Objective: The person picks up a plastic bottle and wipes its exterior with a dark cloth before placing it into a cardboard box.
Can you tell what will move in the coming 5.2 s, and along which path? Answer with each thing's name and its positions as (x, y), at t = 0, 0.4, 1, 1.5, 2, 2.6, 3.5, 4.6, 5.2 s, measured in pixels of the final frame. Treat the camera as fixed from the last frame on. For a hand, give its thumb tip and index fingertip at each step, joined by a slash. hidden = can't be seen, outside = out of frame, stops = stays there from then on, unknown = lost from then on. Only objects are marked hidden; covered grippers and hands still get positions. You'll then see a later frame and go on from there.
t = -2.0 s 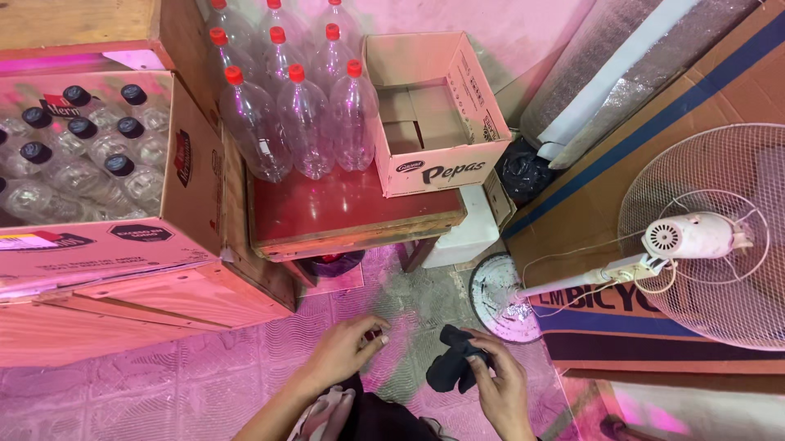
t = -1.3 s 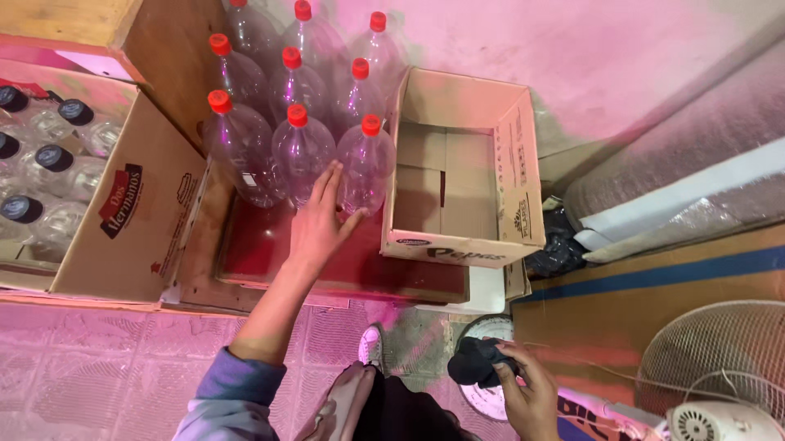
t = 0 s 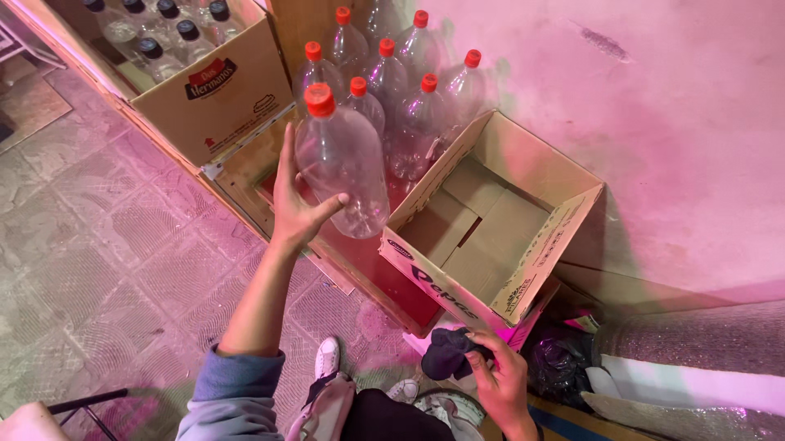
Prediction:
clear plastic bottle with red cap: (341, 163) (337, 214) (395, 253) (391, 277) (390, 249) (408, 246) (396, 275) (384, 260) (394, 249)
dark cloth: (450, 353) (441, 345) (389, 290) (397, 294) (390, 290) (403, 287) (428, 234) (394, 260) (383, 310)
left hand: (348, 196)/(286, 123) (263, 191)/(294, 135) (366, 221)/(394, 195) (368, 237)/(408, 244) (363, 249)/(375, 215) (366, 241)/(389, 220) (375, 275)/(385, 233) (344, 267)/(381, 237) (358, 266)/(371, 231)
right hand: (469, 352)/(471, 335) (473, 342)/(481, 328) (370, 319)/(374, 289) (378, 326)/(388, 287) (368, 322)/(369, 287) (386, 321)/(396, 283) (410, 261)/(419, 228) (376, 296)/(368, 262) (345, 343)/(336, 313)

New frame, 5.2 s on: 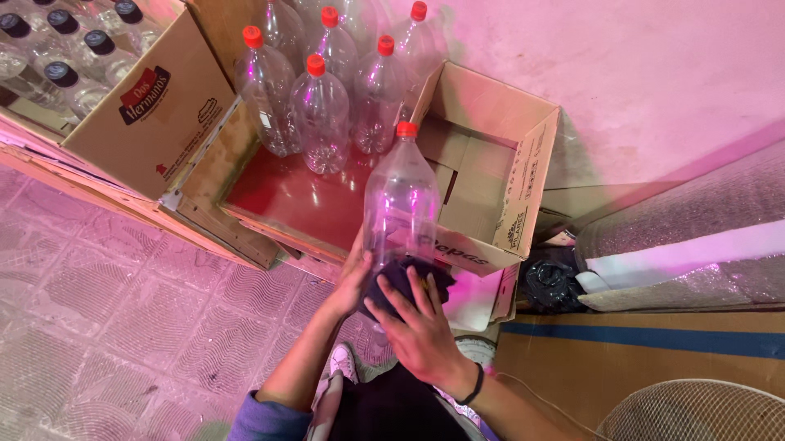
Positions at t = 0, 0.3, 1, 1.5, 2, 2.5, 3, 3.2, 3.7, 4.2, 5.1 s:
clear plastic bottle with red cap: (400, 223) (394, 193) (403, 211) (405, 204) (412, 227) (416, 221) (422, 211) (414, 205) (405, 229) (403, 231) (430, 195)
dark cloth: (408, 283) (415, 246) (406, 235) (414, 254) (435, 176) (435, 181) (437, 203) (414, 272) (429, 180) (426, 189) (453, 223)
left hand: (373, 249)/(369, 213) (352, 196)/(371, 179) (369, 236)/(378, 195) (362, 223)/(377, 195) (380, 231)/(394, 207) (387, 233)/(389, 200) (397, 237)/(388, 198) (371, 231)/(380, 194) (374, 227)/(388, 207) (371, 232)/(383, 202) (408, 211)/(417, 177)
right hand: (383, 326)/(365, 302) (407, 279)/(389, 253) (389, 270)/(384, 241) (403, 288)/(394, 262) (438, 205)/(420, 172) (434, 209)/(423, 174) (425, 231)/(420, 196) (396, 303)/(388, 275) (427, 203)/(422, 166) (412, 214)/(407, 178) (422, 254)/(407, 225)

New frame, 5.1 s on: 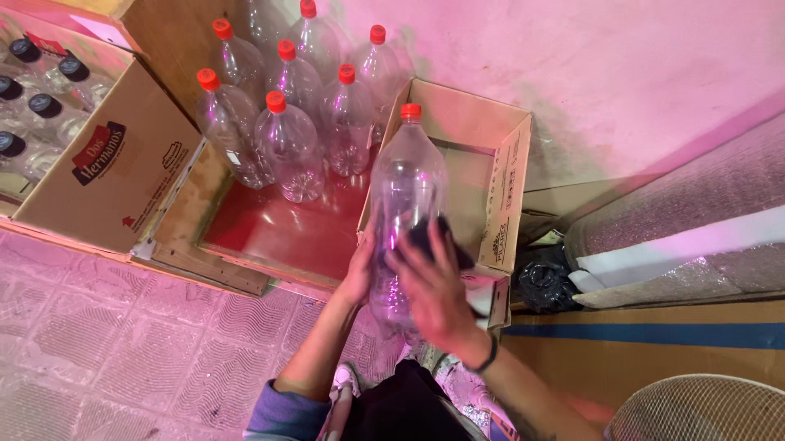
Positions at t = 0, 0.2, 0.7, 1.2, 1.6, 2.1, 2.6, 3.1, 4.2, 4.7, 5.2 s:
clear plastic bottle with red cap: (405, 220) (416, 215) (434, 150) (435, 81) (428, 109) (416, 119) (430, 107) stops
clear plastic bottle with red cap: (290, 149) (290, 149) (290, 149) (290, 149) (290, 149) (290, 149) (290, 149) (290, 149) (290, 149) (290, 149) (306, 146)
dark cloth: (432, 246) (425, 241) (444, 251) (484, 248) (499, 244) (505, 234) (506, 250) (401, 327) (415, 353) (376, 315) (363, 277)
left hand: (384, 239)/(393, 200) (388, 232)/(394, 193) (409, 177)/(393, 132) (439, 128)/(394, 82) (435, 140)/(397, 102) (425, 156)/(384, 116) (428, 173)/(388, 127) (330, 287)/(304, 247) (323, 342)/(307, 307) (295, 235)/(274, 201) (321, 178)/(281, 122)
right hand: (404, 281)/(385, 253) (414, 275)/(392, 251) (440, 280)/(420, 268) (510, 239)/(496, 225) (523, 230)/(504, 221) (532, 227)/(515, 217) (508, 246)/(523, 215) (409, 298)/(425, 307) (463, 311)/(415, 286) (435, 280)/(381, 267) (421, 258)/(363, 253)

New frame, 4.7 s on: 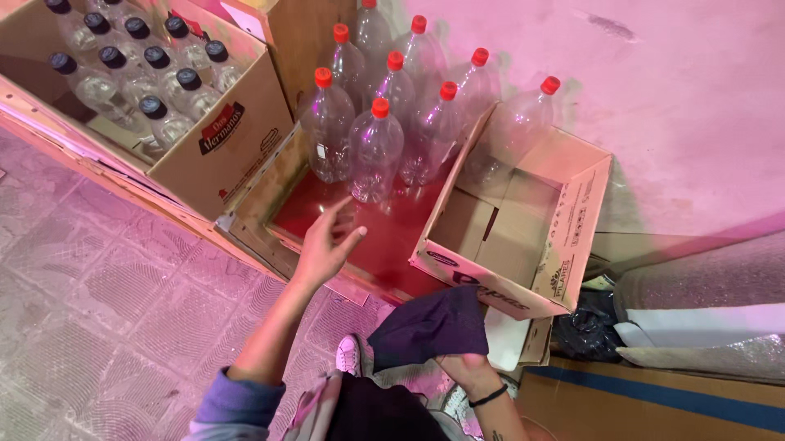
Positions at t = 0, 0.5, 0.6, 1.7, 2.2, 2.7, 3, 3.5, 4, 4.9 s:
clear plastic bottle with red cap: (374, 152) (386, 152) (389, 153) (432, 309) (439, 340) (432, 325) (429, 317) (432, 307) (427, 288) (434, 306)
dark cloth: (429, 327) (420, 287) (419, 285) (463, 361) (468, 403) (446, 381) (461, 299) (453, 307) (445, 333) (455, 300)
left hand: (366, 234)/(352, 199) (392, 184)/(369, 126) (392, 185)/(373, 128) (399, 290)/(403, 263) (401, 331)/(438, 329) (405, 315)/(420, 290) (420, 306)/(416, 278) (423, 296)/(414, 266) (398, 284)/(413, 276) (421, 305)/(415, 269)
right hand: (496, 304)/(440, 281) (481, 279)/(422, 264) (484, 281)/(423, 263) (493, 411)/(451, 353) outside (422, 410)/(442, 367) (425, 329)/(440, 291) (415, 347)/(437, 304) (423, 370)/(432, 329) (416, 344)/(427, 306)

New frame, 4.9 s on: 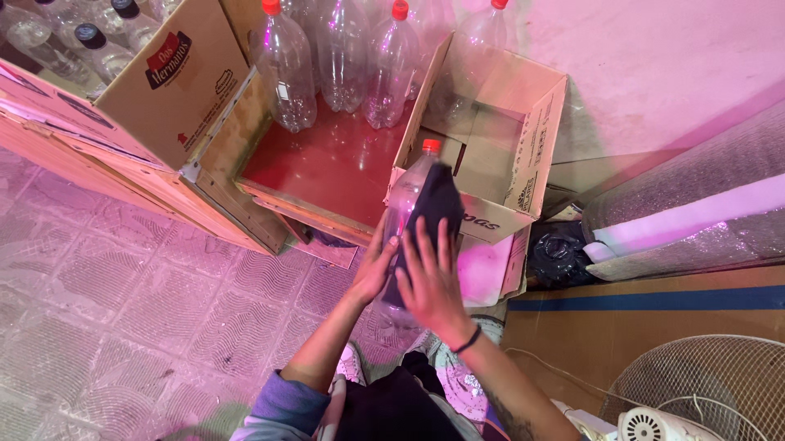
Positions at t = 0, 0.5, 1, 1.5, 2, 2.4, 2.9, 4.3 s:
dark cloth: (428, 224) (425, 263) (417, 260) (417, 258) (426, 250) (419, 268) (422, 265) (442, 230)
left hand: (397, 234)/(388, 205) (364, 219)/(382, 208) (386, 242)/(388, 212) (399, 236)/(387, 203) (378, 221)/(391, 204) (381, 234)/(388, 210) (399, 236)/(396, 212) (405, 236)/(407, 212)
right hand: (396, 270)/(402, 232) (406, 304)/(409, 265) (388, 317)/(387, 280) (386, 307)/(388, 271) (406, 280)/(421, 234) (389, 316)/(396, 274) (388, 309)/(392, 273) (407, 267)/(419, 229)

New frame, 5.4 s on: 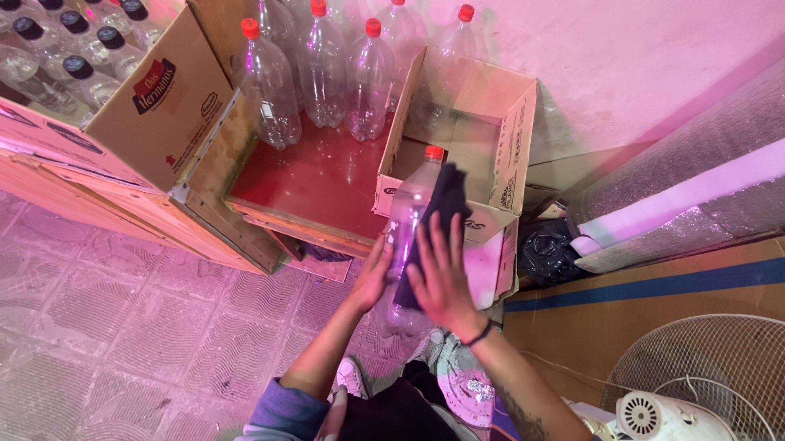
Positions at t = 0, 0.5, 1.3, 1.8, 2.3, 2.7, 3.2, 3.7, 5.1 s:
clear plastic bottle with red cap: (415, 239) (418, 237) (423, 251) (424, 250) (412, 228) (422, 255) (427, 259) (416, 225) (413, 228)
dark cloth: (435, 227) (431, 243) (446, 218) (445, 221) (431, 272) (450, 223) (453, 230) (435, 267) (438, 264)
left hand: (389, 245)/(385, 233) (399, 246)/(394, 222) (399, 246)/(407, 223) (407, 247)/(408, 225) (377, 219)/(395, 206) (400, 237)/(414, 231) (408, 244)/(414, 232) (379, 211)/(394, 198) (378, 212)/(390, 198)
right hand: (408, 266)/(416, 226) (397, 282)/(403, 245) (424, 244)/(435, 205) (418, 247)/(431, 210) (406, 310)/(411, 271) (423, 248)/(437, 209) (423, 249)/(440, 211) (406, 309)/(410, 270) (415, 302)/(421, 259)

